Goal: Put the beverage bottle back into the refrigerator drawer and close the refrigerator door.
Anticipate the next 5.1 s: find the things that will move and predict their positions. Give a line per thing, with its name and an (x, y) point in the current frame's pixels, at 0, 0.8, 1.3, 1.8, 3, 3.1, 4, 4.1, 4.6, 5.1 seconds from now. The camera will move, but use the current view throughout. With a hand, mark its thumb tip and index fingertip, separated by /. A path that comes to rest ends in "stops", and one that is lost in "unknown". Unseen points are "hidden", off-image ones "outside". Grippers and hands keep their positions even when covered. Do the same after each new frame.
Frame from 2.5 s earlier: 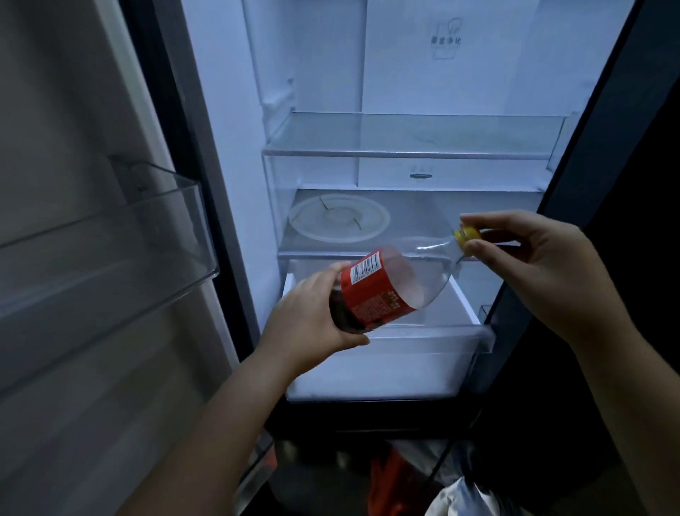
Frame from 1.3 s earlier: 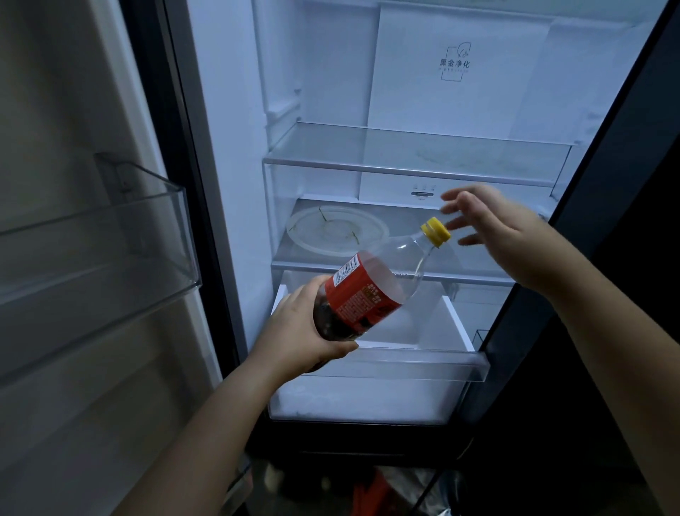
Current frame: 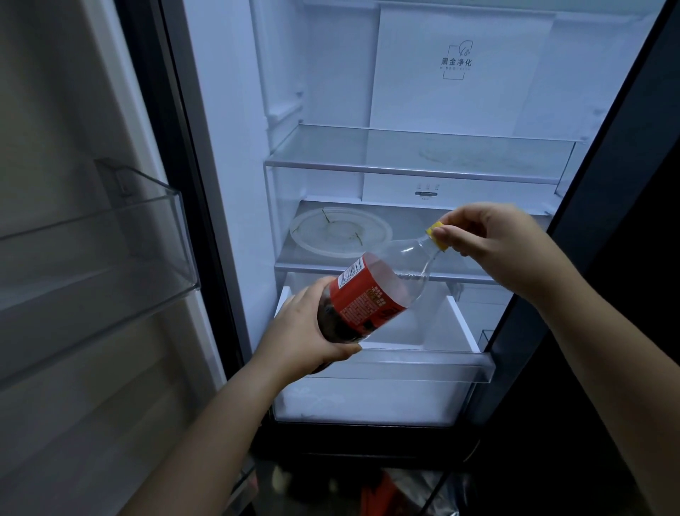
cola bottle with red label: (376, 287) (373, 288) (369, 286) (378, 290) (387, 312) (387, 315) (385, 321) (386, 321) (366, 378) (366, 378)
left hand: (358, 346)/(345, 279) (356, 347)/(345, 278) (353, 345)/(340, 281) (357, 347)/(349, 280) (362, 354)/(353, 286) (360, 353)/(357, 286) (360, 340)/(362, 280) (360, 340)/(362, 281) (350, 325)/(355, 315) (353, 343)/(349, 328)
right hand: (430, 228)/(434, 241) (419, 220)/(436, 229) (410, 211)/(434, 225) (433, 211)/(457, 238) (407, 340)/(395, 276) (405, 346)/(399, 285) (396, 342)/(397, 288) (397, 343)/(397, 288) (400, 334)/(392, 324) (400, 339)/(394, 330)

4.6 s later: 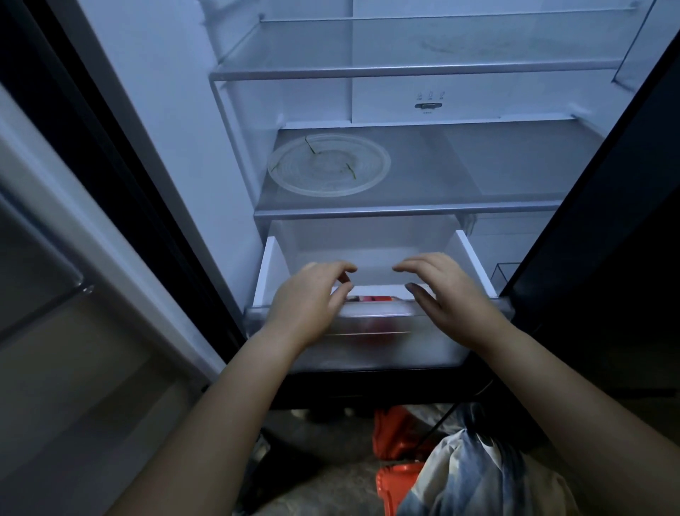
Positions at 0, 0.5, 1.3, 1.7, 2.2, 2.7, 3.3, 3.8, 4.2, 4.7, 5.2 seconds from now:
translucent refrigerator drawer: (376, 303) (376, 303) (376, 310) (373, 287) (370, 266) (367, 257) (365, 254) (372, 255) stops
dark refrigerator door: (69, 351) (69, 351) (69, 351) (69, 351) (69, 351) (69, 351) (69, 351) (69, 351) (69, 351) outside outside
left hand: (348, 279)/(354, 265) (353, 301)/(347, 281) (350, 357)/(341, 310) (352, 315)/(340, 269) (348, 282)/(340, 237) (349, 267)/(336, 224) (343, 275)/(335, 233) (335, 303)/(327, 263) outside/(207, 466) outside outside
right hand: (407, 284)/(396, 272) (408, 290)/(399, 279) (410, 347)/(419, 307) (394, 310)/(412, 267) (389, 295)/(406, 241) (385, 276)/(399, 225) (393, 285)/(397, 236) (376, 286)/(388, 239) (262, 432)/(248, 375) outside outside

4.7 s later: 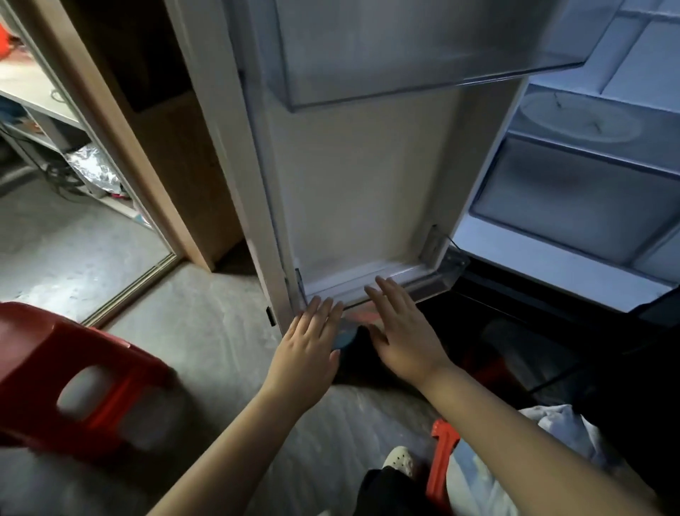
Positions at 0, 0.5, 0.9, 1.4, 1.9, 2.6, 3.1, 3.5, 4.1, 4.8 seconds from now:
dark refrigerator door: (361, 149) (370, 184) (405, 207) (410, 205) (446, 108) outside outside outside outside outside
left hand: (336, 359)/(335, 309) (368, 389)/(379, 336) (426, 431)/(454, 381) (408, 351)/(456, 302) (414, 319)/(428, 220) (579, 327)/outside (645, 309)/outside (646, 296)/outside outside outside
right hand: (368, 324)/(368, 285) (408, 347)/(401, 316) (458, 378)/(459, 339) (490, 355)/(519, 294) (471, 325)/(471, 256) outside outside outside outside outside

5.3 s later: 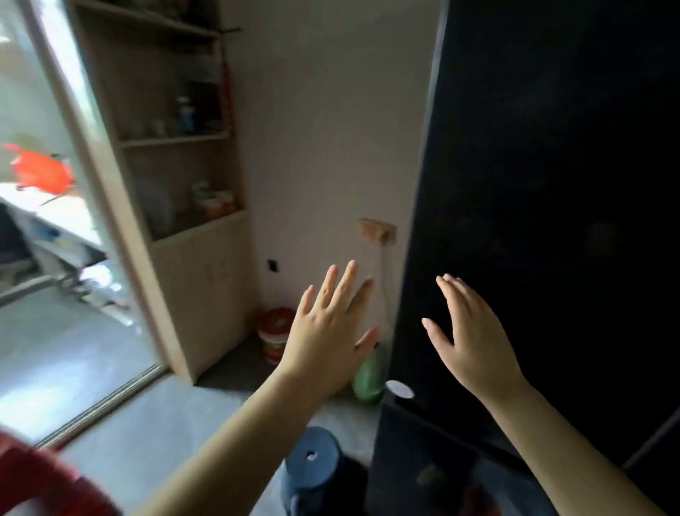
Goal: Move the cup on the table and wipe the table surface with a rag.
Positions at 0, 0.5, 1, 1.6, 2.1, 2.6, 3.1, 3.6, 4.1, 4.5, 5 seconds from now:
left hand: (377, 326)/(364, 285) outside unknown
right hand: (425, 318)/(440, 281) outside outside unknown

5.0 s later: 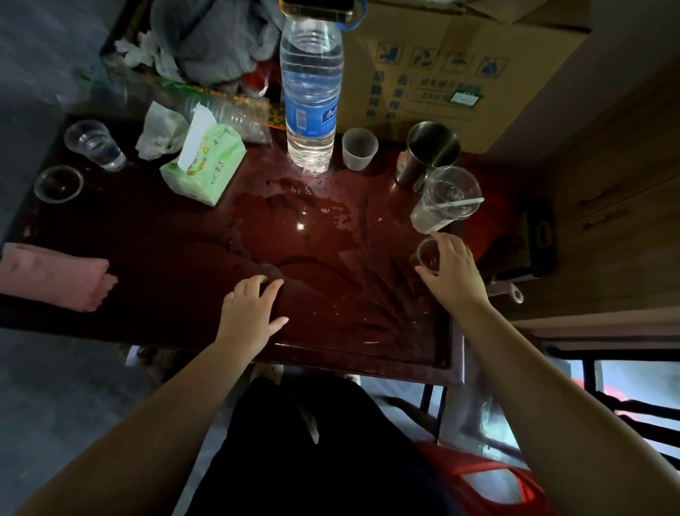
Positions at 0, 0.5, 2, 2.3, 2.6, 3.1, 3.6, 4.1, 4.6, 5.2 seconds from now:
pink rag: (55, 277) (55, 277) (55, 271) (131, 268) (194, 271) (207, 263) (228, 235) (234, 227) (236, 225) (245, 225)
left hand: (283, 320)/(273, 283) (285, 315)/(276, 276) (104, 285)/(69, 256) (162, 295)/(156, 261) (210, 285)/(210, 254) (224, 278)/(206, 240) (244, 245)/(224, 210) (247, 237)/(234, 200) (251, 240)/(243, 203) (257, 240)/(246, 200)
right hand: (417, 266)/(435, 229) (398, 268)/(419, 230) (175, 332)/(182, 295) (215, 329)/(228, 295) (273, 329)/(301, 301) (295, 336)/(330, 312) (298, 335)/(330, 314) (298, 334)/(330, 314) (298, 333)/(324, 316) (303, 335)/(313, 316)

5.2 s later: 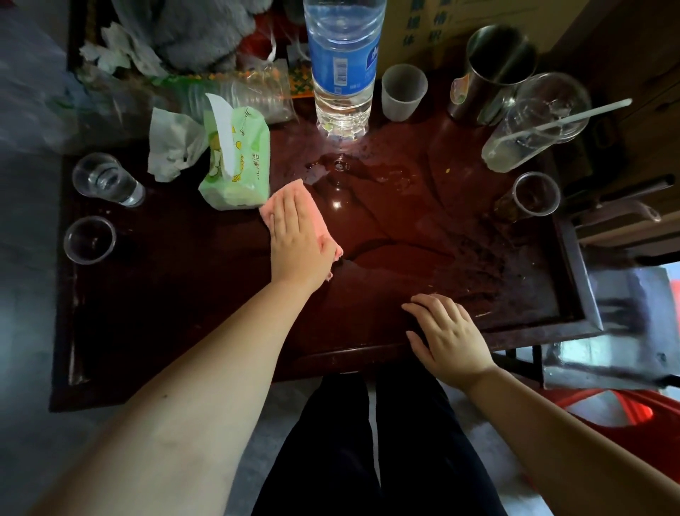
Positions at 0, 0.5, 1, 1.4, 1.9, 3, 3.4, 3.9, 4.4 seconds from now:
pink rag: (301, 223) (304, 213) (311, 242) (302, 206) (302, 180) (335, 177) (344, 198) (343, 208) (334, 208)
left hand: (319, 237)/(292, 194) (321, 227)/(311, 183) (333, 261)/(314, 215) (317, 210)/(298, 170) (319, 179)/(307, 142) (342, 180)/(349, 151) (353, 207)/(359, 177) (355, 221)/(353, 192) (299, 266)/(272, 239)
right hand: (409, 328)/(408, 304) (411, 330)/(408, 304) (411, 330)/(409, 303) (411, 330)/(407, 305) (410, 331)/(406, 304) (411, 331)/(407, 305) (411, 331)/(408, 303) (411, 329)/(408, 304) (315, 201)/(346, 169)

